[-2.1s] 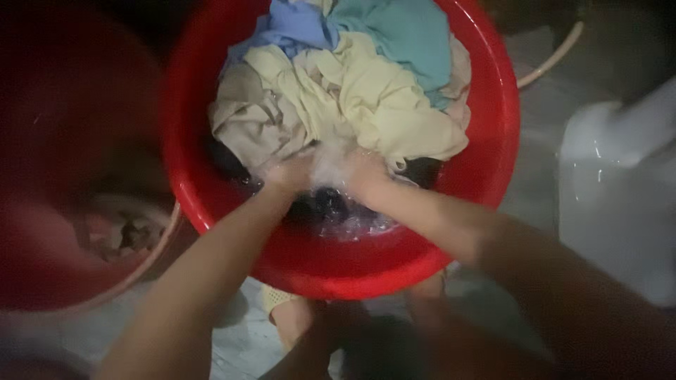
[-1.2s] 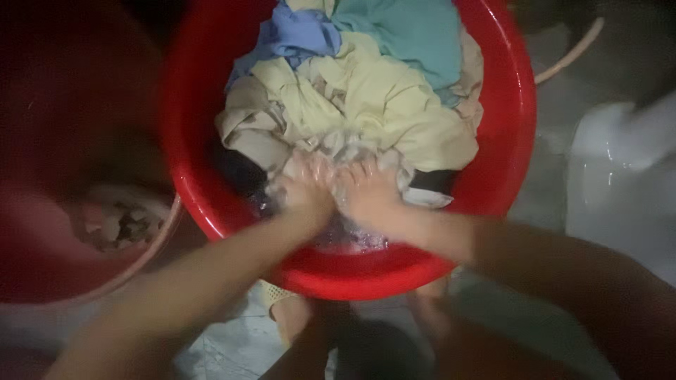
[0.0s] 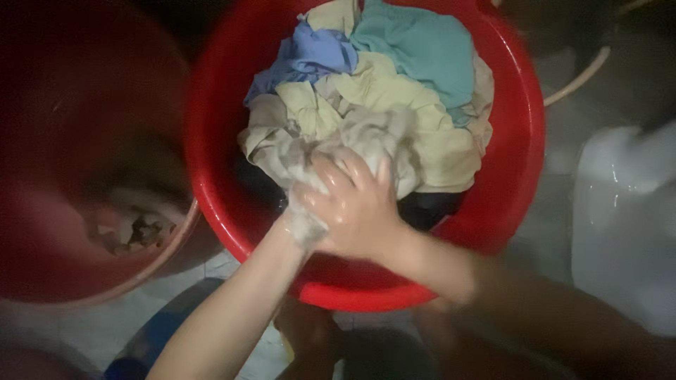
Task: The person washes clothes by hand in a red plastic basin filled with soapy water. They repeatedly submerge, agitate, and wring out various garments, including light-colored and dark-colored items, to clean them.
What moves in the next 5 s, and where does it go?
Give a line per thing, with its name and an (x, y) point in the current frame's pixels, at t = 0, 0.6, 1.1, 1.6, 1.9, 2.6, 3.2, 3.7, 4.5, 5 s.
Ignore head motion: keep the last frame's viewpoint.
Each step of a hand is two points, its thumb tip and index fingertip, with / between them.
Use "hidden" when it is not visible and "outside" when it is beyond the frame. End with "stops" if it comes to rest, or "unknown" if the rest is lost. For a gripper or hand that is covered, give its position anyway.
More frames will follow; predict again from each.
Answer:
off-white spotted garment: (343, 169) (347, 146) (355, 201) (354, 187) (357, 213) (341, 184) (335, 163) (359, 215) (332, 176) (332, 189)
left hand: (316, 168)/(343, 153) (341, 129)/(310, 100) (345, 255)/(331, 189) (328, 220)/(318, 189) (332, 252)/(332, 245) (341, 231)/(328, 166) (329, 170)/(322, 167) (347, 242)/(343, 206) (320, 175)/(321, 161) (329, 227)/(325, 181)
right hand: (300, 235)/(295, 192) (362, 87)/(345, 105) (379, 255)/(350, 183) (363, 212)/(339, 176) (383, 247)/(375, 233) (370, 229)/(357, 169) (356, 184)/(363, 174) (388, 239)/(391, 223) (336, 161)/(341, 156) (349, 235)/(340, 169)

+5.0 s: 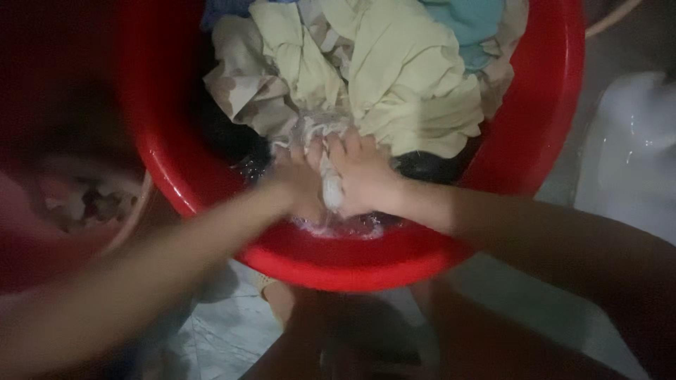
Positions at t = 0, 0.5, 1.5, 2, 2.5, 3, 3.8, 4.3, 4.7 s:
off-white spotted garment: (325, 158) (334, 149) (359, 175) (343, 155) (332, 137) (335, 145) stops
left hand: (323, 202)/(317, 149) (331, 170)/(323, 140) (323, 207)/(328, 162) (345, 231)/(334, 135) (335, 147)/(323, 130) (332, 157)/(326, 147) (326, 158)/(319, 145) stops
right hand: (345, 211)/(334, 135) (339, 167)/(337, 136) (373, 205)/(370, 181) (379, 239)/(343, 158) (340, 162)/(347, 131) (350, 165)/(339, 120) (358, 165)/(341, 117) (355, 164)/(337, 116) (352, 160)/(340, 119)

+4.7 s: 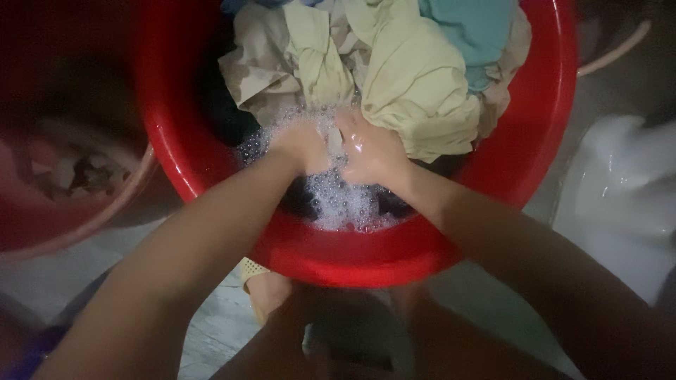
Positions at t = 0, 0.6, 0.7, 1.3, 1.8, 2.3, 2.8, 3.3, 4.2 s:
off-white spotted garment: (334, 140) (337, 137) (345, 149) (413, 198) (341, 167) (332, 158) (363, 172) (337, 161) (368, 191)
left hand: (319, 156)/(315, 146) (333, 161)/(327, 146) (341, 174)/(338, 168) (387, 215)/(407, 159) (319, 227)/(322, 164) (342, 169)/(329, 145) (322, 190)/(335, 162) (329, 171)/(327, 147) (296, 204)/(322, 167)
right hand: (347, 162)/(341, 120) (351, 166)/(354, 147) (354, 182)/(355, 162) (451, 230)/(411, 182) (386, 216)/(368, 167) (347, 153)/(346, 143) (379, 178)/(398, 177) (361, 175)/(354, 138) (431, 228)/(411, 204)

